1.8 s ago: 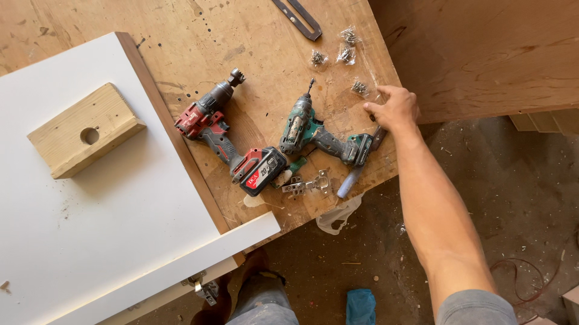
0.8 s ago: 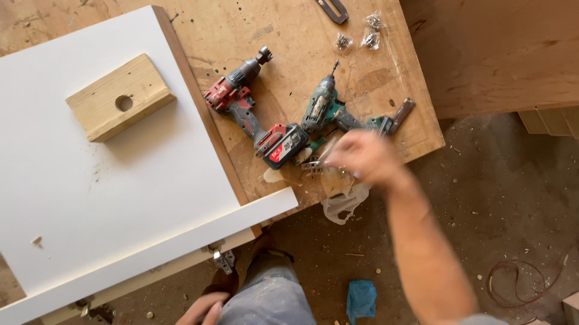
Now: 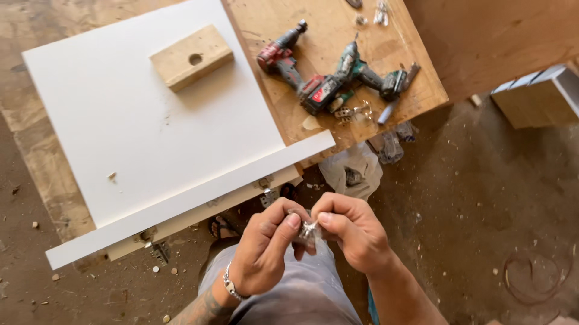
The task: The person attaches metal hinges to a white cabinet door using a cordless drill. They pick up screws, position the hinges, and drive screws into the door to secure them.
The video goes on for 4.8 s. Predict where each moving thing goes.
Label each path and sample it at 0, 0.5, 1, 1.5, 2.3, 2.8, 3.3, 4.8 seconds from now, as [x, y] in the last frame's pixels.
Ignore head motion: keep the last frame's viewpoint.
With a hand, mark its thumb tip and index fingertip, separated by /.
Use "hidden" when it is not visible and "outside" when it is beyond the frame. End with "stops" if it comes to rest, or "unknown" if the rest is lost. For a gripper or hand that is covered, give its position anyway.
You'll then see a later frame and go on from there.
small clear bag of screws: [308, 232] [206, 302] outside [177, 292] [206, 288] [192, 284] [199, 282] [205, 273]
left hand: [297, 216]/[309, 227] [192, 292]/[178, 279] [121, 317]/[158, 315] [165, 291]/[167, 293] [208, 288]/[205, 302] [201, 296]/[202, 289] [200, 284]/[205, 275] [205, 279]/[209, 280]
right hand: [320, 216]/[314, 230] [220, 292]/[228, 306] [182, 324]/[185, 311] [186, 287]/[194, 293] [193, 301]/[207, 309] [197, 276]/[206, 290] [243, 243]/[251, 267] [216, 274]/[219, 270]

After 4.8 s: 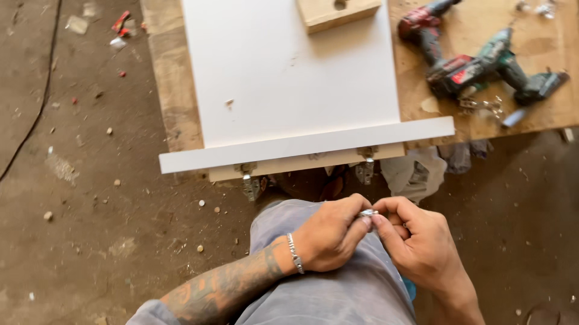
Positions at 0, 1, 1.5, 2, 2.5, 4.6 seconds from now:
small clear bag of screws: [367, 214] [328, 222] [473, 117] [549, 63] outside [547, 28]
left hand: [371, 219]/[367, 222] [328, 216]/[327, 220] [383, 187]/[385, 180] [480, 152]/[468, 149] [390, 192]/[381, 193] [340, 221]/[337, 223]
right hand: [376, 219]/[374, 216] [360, 214]/[358, 223] [384, 178]/[390, 191] [555, 62]/[544, 71] [400, 93]/[406, 101] [538, 28]/[545, 32]

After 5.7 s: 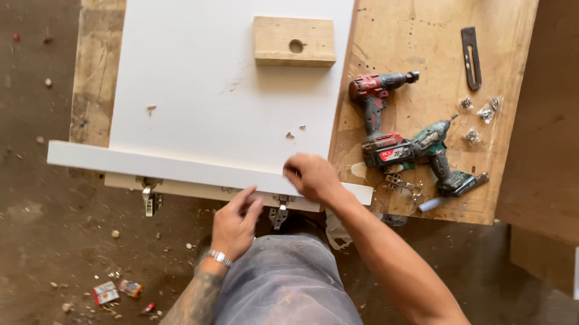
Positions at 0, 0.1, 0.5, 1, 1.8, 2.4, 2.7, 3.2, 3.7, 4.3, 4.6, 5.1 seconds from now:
teal cordless drill: [434, 147] [434, 147] [434, 147] [442, 143] [320, 307] [299, 314] [284, 308] [301, 248] [301, 233] [302, 226] stops
single silver screw: hidden hidden hidden hidden [272, 227] [260, 227] [275, 227] [293, 210] stops
left hand: [261, 203]/[260, 194] [272, 197]/[272, 191] [247, 208]/[246, 204] [258, 227]/[252, 219] [267, 220]/[273, 212] [255, 221]/[262, 210] [273, 221]/[280, 224] [293, 207]/[297, 210] stops
right hand: [286, 172]/[287, 171] [280, 196]/[283, 192] [334, 169]/[339, 162] [446, 165]/[453, 149] [290, 293]/[301, 278] [270, 295]/[283, 284] [287, 296]/[288, 279] [302, 257]/[305, 249] [304, 243]/[307, 233] [303, 235]/[308, 230] [306, 233]/[311, 231] [302, 233]/[306, 225]

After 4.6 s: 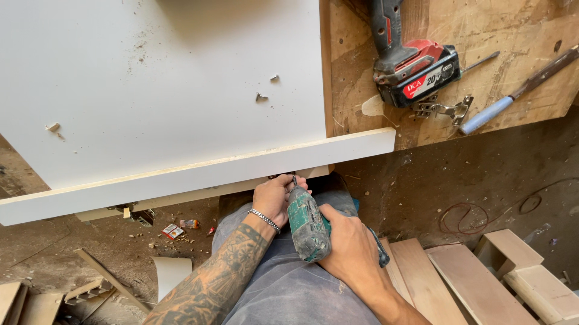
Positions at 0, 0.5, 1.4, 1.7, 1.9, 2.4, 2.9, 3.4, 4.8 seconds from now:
right hand: [314, 238]/[320, 230] [310, 240]/[313, 219] [313, 237]/[315, 221] [316, 236]/[317, 225] [316, 234]/[320, 227] [325, 236]/[330, 231] [313, 237]/[314, 227] [314, 242]/[318, 229] [315, 244]/[318, 231]

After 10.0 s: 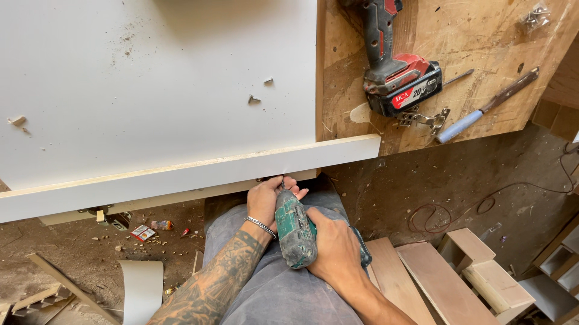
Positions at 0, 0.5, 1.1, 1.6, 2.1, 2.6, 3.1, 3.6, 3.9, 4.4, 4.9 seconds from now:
teal cordless drill: [296, 230] [299, 225] [295, 224] [294, 224] [297, 222] [296, 222] [306, 227] [321, 241] [327, 255] [326, 269] [327, 269]
left hand: [284, 178]/[291, 183] [261, 200]/[249, 178] [254, 188]/[251, 151] [256, 188]/[250, 150] [257, 186]/[250, 151] [258, 184]/[249, 150] [255, 182]/[250, 151] [259, 187]/[262, 165] [287, 184]/[291, 179] [283, 184]/[287, 181] [284, 184]/[294, 183]
right hand: [298, 238]/[305, 229] [307, 239]/[310, 232] [301, 240]/[303, 236] [300, 242]/[304, 238] [301, 242]/[304, 236] [303, 241]/[306, 237] [314, 246]/[314, 240] [325, 264]/[320, 240] [328, 276]/[330, 269] [319, 287]/[325, 276] [318, 289]/[327, 275]

